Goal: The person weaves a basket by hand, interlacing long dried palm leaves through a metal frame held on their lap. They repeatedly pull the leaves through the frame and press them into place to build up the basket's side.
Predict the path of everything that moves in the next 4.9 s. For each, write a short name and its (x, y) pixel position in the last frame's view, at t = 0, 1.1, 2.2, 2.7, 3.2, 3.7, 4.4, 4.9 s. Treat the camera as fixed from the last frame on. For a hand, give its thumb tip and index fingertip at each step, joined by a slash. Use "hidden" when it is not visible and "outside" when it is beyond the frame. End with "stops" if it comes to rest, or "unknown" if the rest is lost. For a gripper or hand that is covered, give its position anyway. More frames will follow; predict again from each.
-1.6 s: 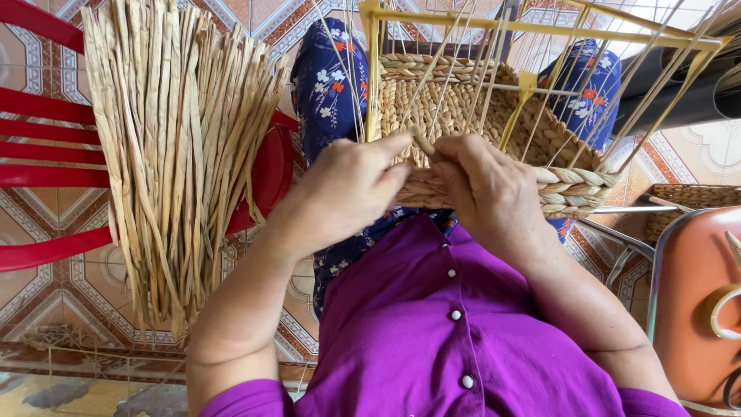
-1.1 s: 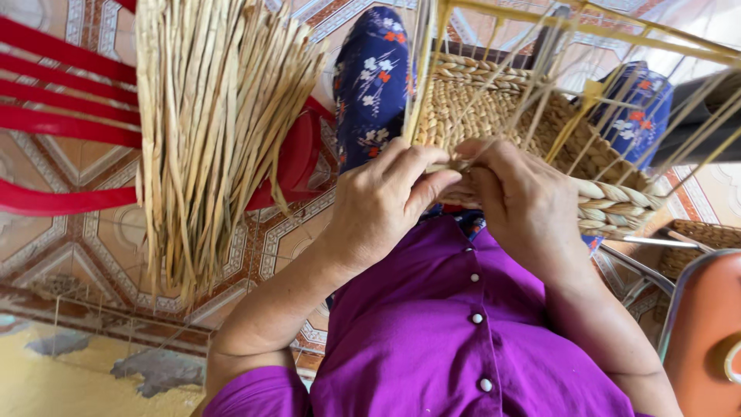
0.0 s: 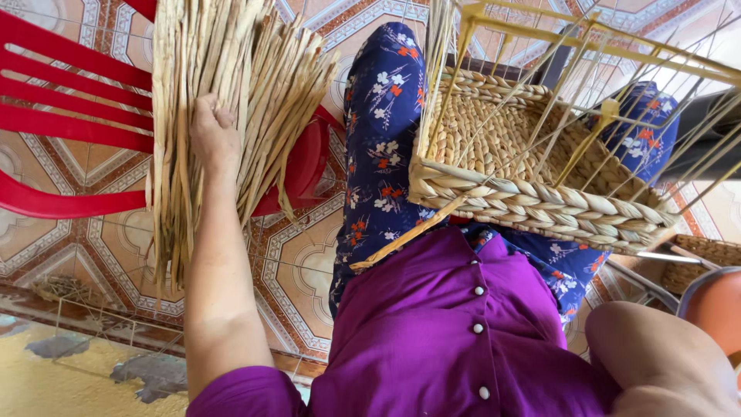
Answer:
long dried palm leaf: hidden (367, 194) (321, 168) (317, 181) (272, 170) (308, 189) (300, 203) (262, 74)
short dried palm leaf: (408, 235) (408, 235) (408, 253) (468, 187) (412, 117) (477, 204) (361, 155) (402, 168)
left hand: (221, 110)/(220, 103) (408, 230)/(427, 195) (469, 186)/(464, 175) (442, 204)/(463, 169) (442, 169)/(421, 149) (467, 197)/(473, 185) (430, 184)/(431, 144) (423, 187)/(403, 159)
right hand: (613, 256)/(626, 204) (499, 247)/(522, 248) (489, 231)/(502, 225) (495, 151)/(512, 146) (467, 168)/(471, 161) (462, 163)/(470, 156) (464, 165)/(473, 146) (434, 170)/(443, 153)

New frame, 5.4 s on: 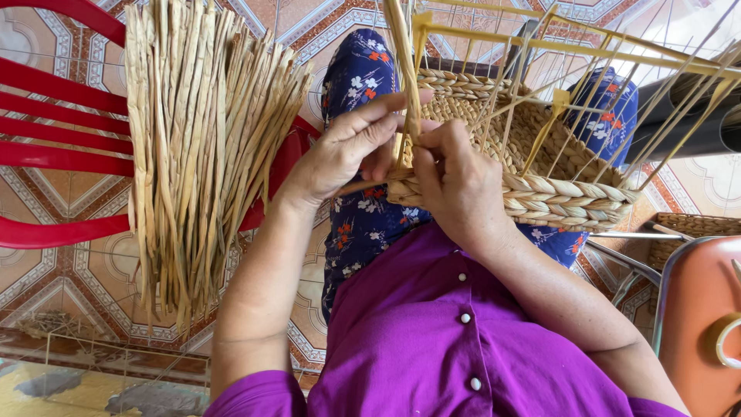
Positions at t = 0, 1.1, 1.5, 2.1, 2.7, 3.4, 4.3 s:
woven basket with yellow metal frame: (509, 139) (500, 133) (499, 133) (504, 140) (582, 122) (484, 123) (482, 116)
long dried palm leaf: (402, 46) (387, 79) (278, 148) (257, 145) (470, 208) (492, 257) (544, 268)
short dried palm leaf: (361, 186) (348, 191) (349, 185) (359, 142) hidden hidden hidden
left hand: (396, 124)/(423, 97) (322, 140)/(328, 142) (258, 139)/(294, 158) (383, 156)/(372, 148) (334, 88)/(341, 79) (363, 113)/(344, 88) (619, 165)/(631, 149)
right hand: (419, 148)/(431, 143) (418, 168)/(415, 156) (417, 166)/(416, 155) (407, 167)/(413, 155) (675, 167)/(702, 178) (620, 164)/(624, 144) (608, 160)/(607, 148)

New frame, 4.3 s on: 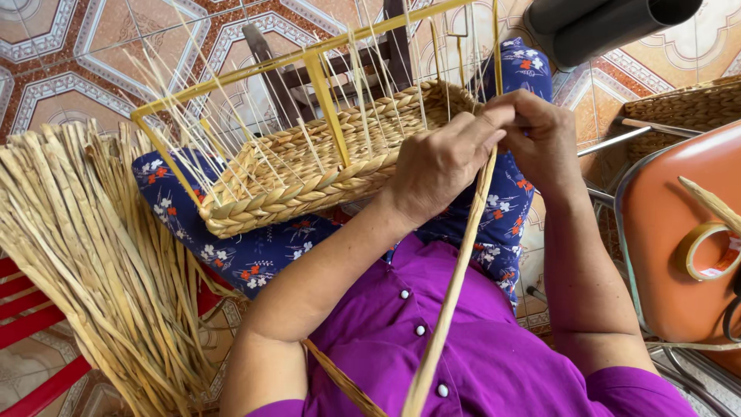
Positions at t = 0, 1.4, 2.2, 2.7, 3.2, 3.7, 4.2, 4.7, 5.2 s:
long dried palm leaf: (455, 284) (381, 249) (306, 239) (317, 229) (314, 210) (315, 215) (278, 149) (124, 61) (299, 214)
long dried palm leaf: hidden (107, 247) (426, 218) (473, 129) (400, 230) (457, 155) (397, 172) (485, 73) (298, 254)
left hand: (496, 144)/(503, 120) (108, 238)/(107, 238) (418, 248)/(422, 199) (471, 131)/(462, 128) (470, 137)/(463, 124) (470, 206)/(463, 127) (411, 126)/(403, 120) (464, 90)/(462, 103) (423, 156)/(414, 134)
right hand: (501, 122)/(493, 111) (512, 123)/(524, 102) (452, 214)/(450, 207) (477, 117)/(478, 107) (491, 151)/(499, 149) (466, 102)/(475, 99) (453, 139)/(456, 124) (477, 116)/(476, 114) (460, 113)/(468, 108)

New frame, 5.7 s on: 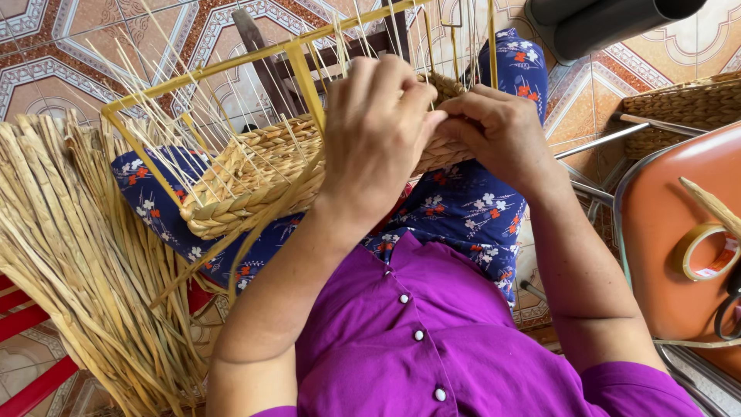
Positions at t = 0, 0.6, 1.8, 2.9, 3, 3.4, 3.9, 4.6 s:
long dried palm leaf: (284, 199) (213, 122) (253, 217) (201, 112) (300, 58) (261, 258) (360, 200) (240, 202)
long dried palm leaf: (237, 234) (259, 282) (431, 52) (192, 230) (230, 211) (365, 58) (210, 225) (386, 160)
left hand: (433, 115)/(419, 108) (436, 123)/(424, 69) (434, 91)/(427, 96) (373, 154)/(360, 140) (399, 147)/(378, 136) (418, 115)/(425, 118) (351, 203)/(328, 203) (379, 167)/(381, 129)
right hand: (443, 123)/(446, 109) (445, 118)/(445, 110) (442, 117)/(439, 112) (402, 132)/(406, 124) (407, 120)/(413, 112) (414, 126)/(412, 110) (403, 123)/(408, 117) (412, 108)/(406, 97)

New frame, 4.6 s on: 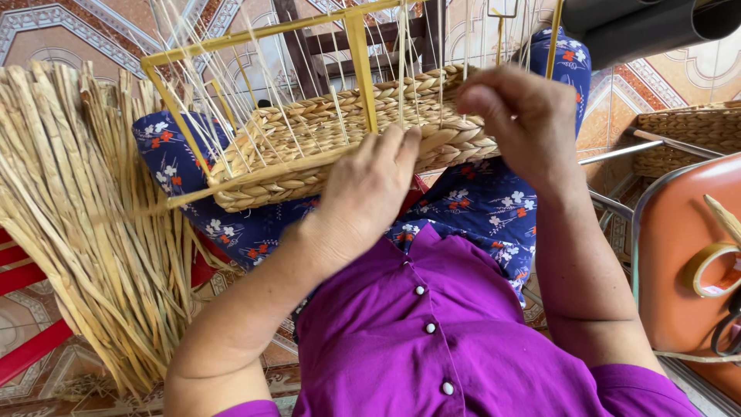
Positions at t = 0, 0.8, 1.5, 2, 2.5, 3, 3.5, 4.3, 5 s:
woven basket with yellow metal frame: (376, 116) (380, 114) (376, 111) (385, 110) (378, 109) (381, 107) (387, 104) (385, 108) (389, 110)
long dried palm leaf: (272, 171) (386, 84) (389, 149) (252, 226) (361, 151) (195, 163) (392, 43) (355, 117) (269, 190)
long dried palm leaf: (423, 147) (300, 228) (401, 145) (416, 38) (374, 174) (227, 245) (230, 276) (358, 201) (342, 232)
left hand: (414, 153)/(424, 115) (456, 157)/(449, 147) (382, 165)/(390, 143) (413, 100)/(416, 98) (359, 162)/(358, 146) (380, 145)/(362, 128) (377, 106)/(381, 71) (338, 171)/(339, 148) (306, 242)/(308, 246)
right hand: (458, 97)/(454, 84) (444, 117)/(437, 109) (425, 135)/(420, 112) (434, 118)/(433, 105) (408, 126)/(407, 116) (393, 138)/(391, 117) (396, 120)/(402, 110) (491, 107)/(479, 104) (449, 171)/(455, 108)

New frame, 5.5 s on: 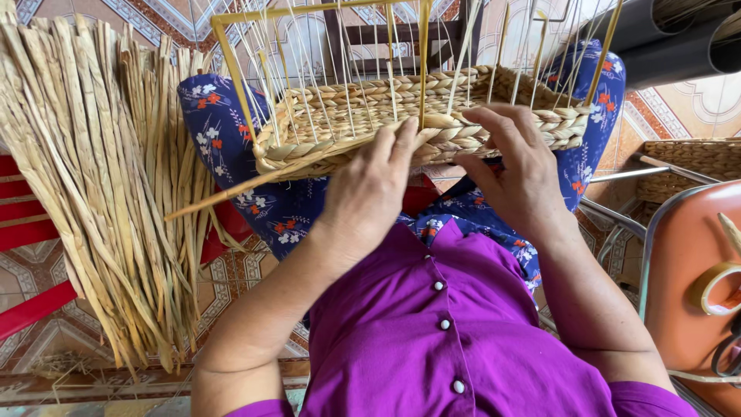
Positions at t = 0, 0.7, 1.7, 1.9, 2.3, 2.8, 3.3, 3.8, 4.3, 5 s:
long dried palm leaf: (284, 171) (263, 209) (212, 167) (287, 57) (258, 237) (257, 145) (242, 178) (252, 185) (175, 102) (244, 166)
long dried palm leaf: (411, 145) (205, 76) (355, 143) (233, 196) (276, 118) (248, 228) (299, 34) (244, 236) (324, 144) (325, 145)
left hand: (397, 157)/(411, 113) (392, 109)/(396, 114) (344, 141)/(341, 122) (377, 126)/(361, 116) (387, 148)/(382, 131) (343, 160)/(360, 125) (357, 113)/(354, 106) (338, 171)/(339, 125) (319, 134)/(296, 117) (325, 161)/(317, 130)
right hand: (458, 157)/(470, 111) (417, 120)/(420, 110) (379, 143)/(375, 120) (384, 117)/(391, 108) (386, 123)/(382, 111) (384, 106)/(390, 103) (379, 118)/(382, 111) (358, 138)/(353, 126) (341, 137)/(342, 126) (341, 132)/(331, 123)

